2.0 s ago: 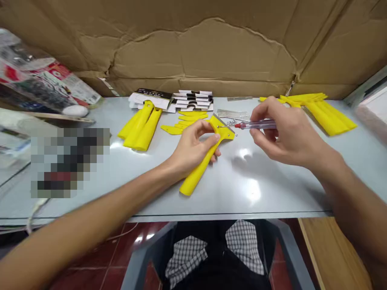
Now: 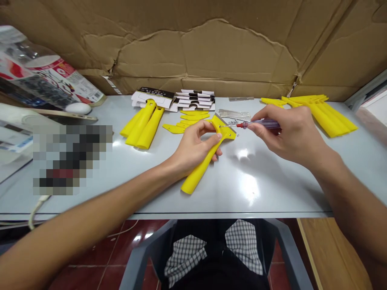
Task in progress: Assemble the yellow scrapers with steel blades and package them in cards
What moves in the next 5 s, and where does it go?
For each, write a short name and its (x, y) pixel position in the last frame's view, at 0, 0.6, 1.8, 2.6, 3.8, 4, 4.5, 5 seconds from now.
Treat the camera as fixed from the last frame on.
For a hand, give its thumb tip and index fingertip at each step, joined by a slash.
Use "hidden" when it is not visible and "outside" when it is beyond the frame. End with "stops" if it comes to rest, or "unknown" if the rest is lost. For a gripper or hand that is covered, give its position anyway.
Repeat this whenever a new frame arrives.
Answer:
yellow scraper with steel blade: (205, 160) (205, 160) (204, 161) (205, 160) (204, 160) (204, 160) (204, 153) (204, 151)
clear-handled screwdriver: (250, 125) (248, 127) (248, 128) (248, 126) (248, 129) (246, 136) (258, 127) (261, 125)
left hand: (225, 134)/(216, 134) (225, 134)/(216, 133) (226, 135)/(216, 134) (225, 134)/(215, 133) (228, 136)/(215, 132) (226, 134)/(217, 132) (220, 123)/(219, 130) (217, 114)/(213, 129)
right hand: (250, 127)/(254, 128) (249, 135)/(247, 128) (249, 125)/(253, 132) (255, 130)/(246, 133) (249, 129)/(248, 134) (246, 139)/(235, 131) (262, 131)/(258, 130) (264, 129)/(262, 128)

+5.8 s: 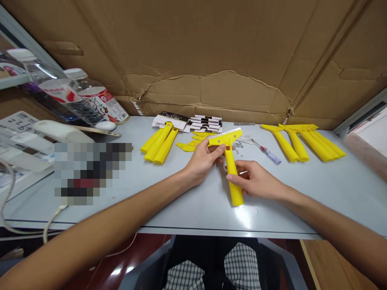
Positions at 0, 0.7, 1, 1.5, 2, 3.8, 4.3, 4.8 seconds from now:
yellow scraper with steel blade: (231, 167) (233, 167) (235, 174) (233, 169) (237, 168) (239, 158) (239, 157) (244, 151)
black and white packaging card: hidden hidden hidden hidden hidden (203, 119) (210, 104) (229, 144)
left hand: (231, 143)/(226, 143) (230, 140)/(225, 138) (235, 150)/(229, 136) (235, 150)/(218, 133) (233, 151)/(228, 143) (204, 118)/(199, 111) (207, 110)/(201, 98) (224, 151)/(219, 141)
right hand: (225, 177)/(227, 178) (230, 175)/(226, 164) (236, 182)/(224, 172) (230, 174)/(221, 168) (228, 171)/(227, 166) (239, 160)/(231, 146) (239, 159)/(232, 147) (245, 156)/(239, 141)

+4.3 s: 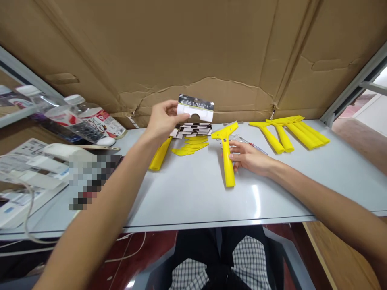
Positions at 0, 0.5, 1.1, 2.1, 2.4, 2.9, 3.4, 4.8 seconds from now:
yellow scraper with steel blade: (227, 155) (231, 149) (244, 127) (250, 123) (248, 124) (240, 129) (239, 131) (232, 153)
black and white packaging card: (195, 110) (217, 144) (223, 155) (227, 156) (227, 152) (224, 153) (222, 166) (230, 170)
left hand: (193, 115)/(186, 105) (212, 150)/(208, 142) (218, 165)/(212, 167) (221, 162)/(220, 159) (221, 156)/(221, 154) (221, 156)/(219, 151) (219, 154)/(215, 154) (227, 174)/(220, 148)
right hand: (226, 157)/(220, 146) (231, 153)/(226, 140) (241, 136)/(243, 124) (246, 127)/(254, 118) (245, 129)/(254, 119) (236, 136)/(244, 123) (231, 143)/(238, 131) (241, 127)/(248, 127)

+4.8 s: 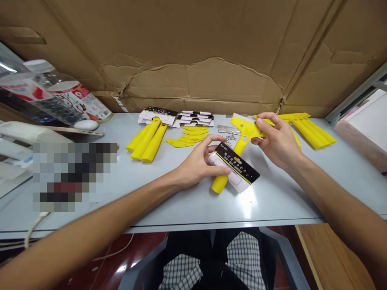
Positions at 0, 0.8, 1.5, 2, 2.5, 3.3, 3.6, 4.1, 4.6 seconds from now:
yellow scraper with steel blade: (238, 148) (229, 167) (232, 181) (234, 176) (234, 176) (234, 176) (234, 176) (242, 182) (208, 177)
black and white packaging card: (234, 167) (216, 141) (224, 147) (226, 149) (226, 149) (226, 149) (226, 149) (229, 148) (217, 166)
left hand: (232, 172)/(224, 142) (219, 145)/(205, 132) (222, 150)/(220, 151) (208, 167)/(208, 150) (207, 177)/(208, 157) (211, 173)/(208, 155) (209, 172)/(208, 159) (246, 171)/(234, 160) (207, 187)/(212, 176)
right hand: (253, 119)/(259, 120) (223, 174)/(231, 129) (224, 176)/(225, 170) (243, 158)/(239, 152) (242, 168)/(243, 149) (242, 167)/(243, 150) (248, 170)/(236, 154) (267, 161)/(255, 154) (254, 169)/(246, 165)

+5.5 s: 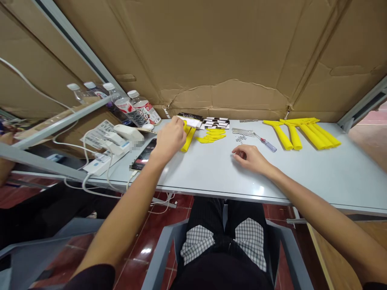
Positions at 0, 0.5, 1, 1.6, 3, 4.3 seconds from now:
yellow scraper body: (281, 134) (281, 134) (281, 134) (281, 134) hidden (242, 167)
left hand: (183, 131)/(185, 127) (193, 126)/(191, 126) (195, 127)/(193, 125) (202, 128)/(199, 121) (220, 133)/(222, 133) (233, 145)/(234, 144)

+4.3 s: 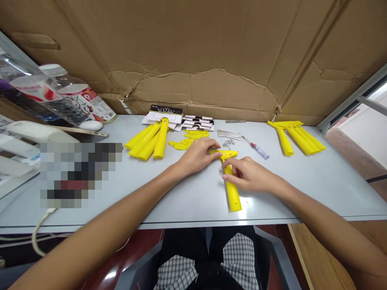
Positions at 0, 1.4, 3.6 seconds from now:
clear-handled screwdriver: (255, 147) (260, 139) hidden
left hand: (221, 152)/(221, 151) (197, 138)/(201, 138) (163, 127)/(152, 126)
right hand: (224, 176)/(224, 173) (261, 142)/(259, 140) (248, 139)/(245, 138)

